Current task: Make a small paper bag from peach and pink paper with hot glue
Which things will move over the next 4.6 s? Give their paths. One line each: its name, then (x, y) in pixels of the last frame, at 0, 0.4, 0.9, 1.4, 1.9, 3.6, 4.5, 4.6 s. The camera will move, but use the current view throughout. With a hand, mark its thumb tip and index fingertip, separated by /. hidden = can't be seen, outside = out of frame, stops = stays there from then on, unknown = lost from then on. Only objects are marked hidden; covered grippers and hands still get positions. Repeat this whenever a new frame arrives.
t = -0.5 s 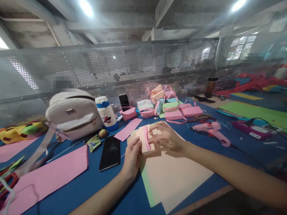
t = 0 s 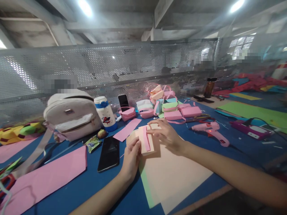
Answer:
peach paper bag with pink trim: (143, 140) (143, 140) (142, 139) (142, 139) (143, 141) (146, 137) (149, 139) (150, 140)
left hand: (145, 141)/(145, 136) (144, 140)/(146, 138) (143, 140)/(144, 134) (143, 140)/(144, 135) (145, 141)/(146, 137) (150, 142)/(146, 145) (144, 143)/(147, 147) (144, 144)/(150, 145)
right hand: (155, 134)/(146, 133) (156, 131)/(146, 129) (155, 143)/(147, 146) (154, 144)/(146, 144) (155, 129)/(158, 132) (147, 139)/(150, 134) (156, 138)/(159, 140) (156, 141)/(158, 141)

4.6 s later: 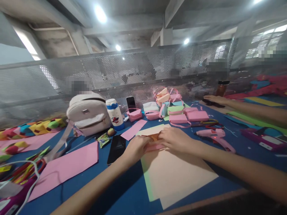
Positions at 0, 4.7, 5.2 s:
peach paper bag with pink trim: (154, 142) (156, 127) (156, 127)
left hand: (148, 144)/(154, 146) (83, 130)/(87, 130) unknown

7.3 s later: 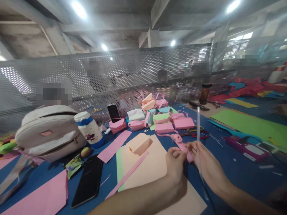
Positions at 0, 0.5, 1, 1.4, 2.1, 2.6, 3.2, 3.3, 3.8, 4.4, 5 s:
pink hot glue gun: (180, 144) (155, 130) (140, 127) (139, 129) (138, 132) (139, 133) (144, 135) (144, 135) (146, 138) (146, 138) (145, 134)
long translucent glue stick: (199, 148) (200, 142) (187, 137) (183, 138) (181, 136) (183, 137) (178, 141) (177, 142) (195, 165) (170, 144) (177, 133)
left hand: (189, 149)/(181, 153) (163, 136)/(158, 138) (150, 135)/(144, 140) (149, 140)/(142, 145) (149, 144)/(142, 149) (149, 146)/(143, 150) (152, 148)/(146, 152) (151, 148)/(146, 153) (152, 150)/(146, 157) (153, 151)/(148, 157) (153, 148)/(148, 152)
right hand: (195, 141)/(194, 149) (198, 140)/(190, 132) (190, 141)/(182, 136) (184, 142)/(176, 137) (187, 138)/(179, 139) (183, 139)/(181, 141) (171, 141)/(168, 143) (168, 142)/(167, 146) (166, 145)/(171, 157) (168, 145)/(168, 153) (163, 134)/(160, 134)

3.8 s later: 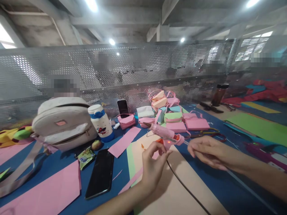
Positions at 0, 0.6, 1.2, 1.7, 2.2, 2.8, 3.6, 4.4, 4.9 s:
pink hot glue gun: (166, 136) (166, 135) (164, 131) (163, 131) (169, 129) (180, 128) (188, 134) (192, 139) (194, 142)
long translucent glue stick: (226, 170) (190, 143) (194, 132) (194, 134) (205, 134) (223, 146) (230, 151) (247, 155) (253, 146)
left hand: (170, 149)/(164, 156) (171, 150)/(165, 155) (172, 146)/(166, 151) (170, 149)/(167, 151) (177, 144)/(173, 144) (185, 141)/(184, 143) (196, 143)/(190, 149) (181, 168)/(183, 173) (160, 171)/(164, 176)
right hand: (188, 145)/(192, 158) (189, 145)/(188, 153) (183, 133)/(179, 132) (185, 134)/(182, 130) (194, 152)/(183, 148) (188, 139)/(182, 134) (187, 142)/(183, 139) (196, 148)/(194, 147) (197, 149)/(194, 149)

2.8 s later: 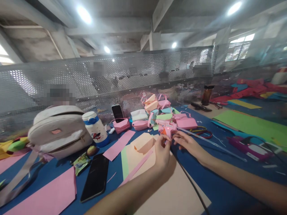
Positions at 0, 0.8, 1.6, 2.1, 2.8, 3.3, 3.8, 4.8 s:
long narrow pink paper strip: (137, 168) (137, 168) (137, 168) (137, 168) (137, 168) (134, 171) (145, 171) (148, 177)
pink hot glue gun: (167, 128) (174, 133) (180, 138) (180, 140) stops
long translucent glue stick: (210, 142) (216, 146) (232, 149) (235, 140) (233, 145) (225, 140) stops
left hand: (172, 139)/(170, 142) (180, 140)/(175, 147) (164, 163)/(167, 168) (147, 168)/(152, 173) (140, 166)/(144, 169) (131, 176)/(129, 179) (140, 171)/(140, 174) (142, 177)/(142, 187)
right hand: (173, 138)/(170, 134) (173, 140)/(172, 139) (183, 146)/(182, 145) (182, 146)/(181, 147) (187, 148)/(182, 145) (191, 179)/(183, 175) (151, 169)/(147, 169) (155, 159)/(159, 166)

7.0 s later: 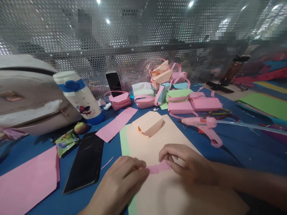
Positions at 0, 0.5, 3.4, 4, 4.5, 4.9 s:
peach paper bag with pink trim: (151, 125) (151, 125) (151, 125) (151, 125) (151, 125) (154, 120)
long narrow pink paper strip: (157, 168) (157, 173) (170, 185) outside (215, 211) (224, 198)
left hand: (144, 173)/(151, 173) (138, 172)/(150, 167) (156, 191)/(168, 185) (165, 159)/(164, 167) (157, 142)/(162, 133) (147, 125)/(155, 119)
right hand: (170, 163)/(162, 164) (169, 166)/(163, 169) (171, 167)/(168, 170) (168, 167)/(168, 162) (179, 157)/(172, 151) (176, 159)/(173, 154)

